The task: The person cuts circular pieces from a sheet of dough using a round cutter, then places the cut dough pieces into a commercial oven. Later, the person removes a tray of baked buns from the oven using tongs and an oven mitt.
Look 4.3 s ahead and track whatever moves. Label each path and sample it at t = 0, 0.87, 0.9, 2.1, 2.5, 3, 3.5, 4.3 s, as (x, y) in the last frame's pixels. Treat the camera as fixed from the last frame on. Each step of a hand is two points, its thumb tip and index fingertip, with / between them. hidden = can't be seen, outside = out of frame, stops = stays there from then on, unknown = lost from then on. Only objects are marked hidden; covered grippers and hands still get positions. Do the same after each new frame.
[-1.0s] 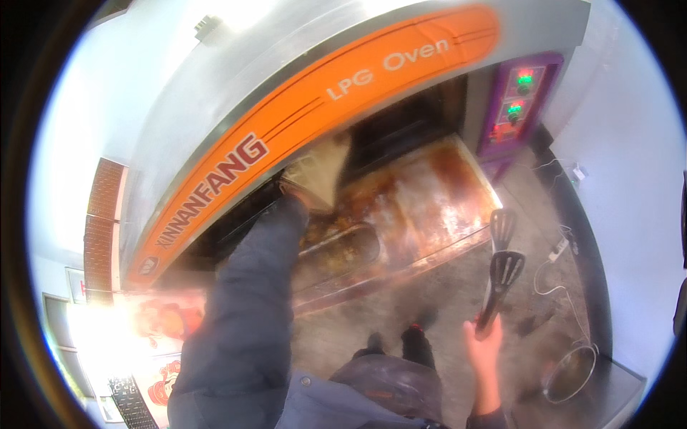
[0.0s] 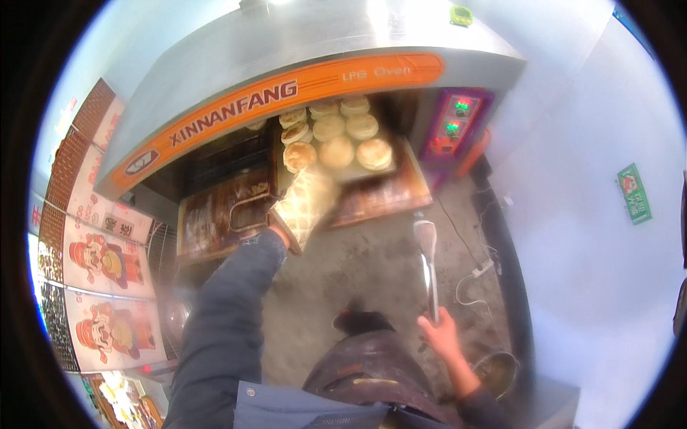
metal tongs: (428, 273) (443, 197) (443, 193) (401, 140) (394, 140) (417, 144) (376, 137) (379, 129)
baking tray of buns: (335, 145) (344, 191) (344, 190) (335, 199) (331, 211) (325, 221) (329, 217) (330, 214)
round golden bun: hidden (368, 108) (367, 109) (359, 116) (359, 124) (364, 130) stops
round golden bun: hidden (328, 114) (327, 115) (328, 118) (328, 132) stops
left hand: (339, 177)/(334, 174) (357, 252)/(355, 247) (358, 252)/(356, 248) (358, 262)/(364, 250) (346, 283)/(352, 270) (339, 291)/(346, 275) (341, 287)/(349, 272) (343, 290)/(348, 278)
right hand: (420, 317)/(428, 314) (465, 229)/(467, 239) (463, 223)/(465, 233) (399, 132)/(405, 149) (413, 148)/(416, 146) (444, 154)/(437, 131) (389, 134)/(396, 149) (393, 139)/(386, 122)

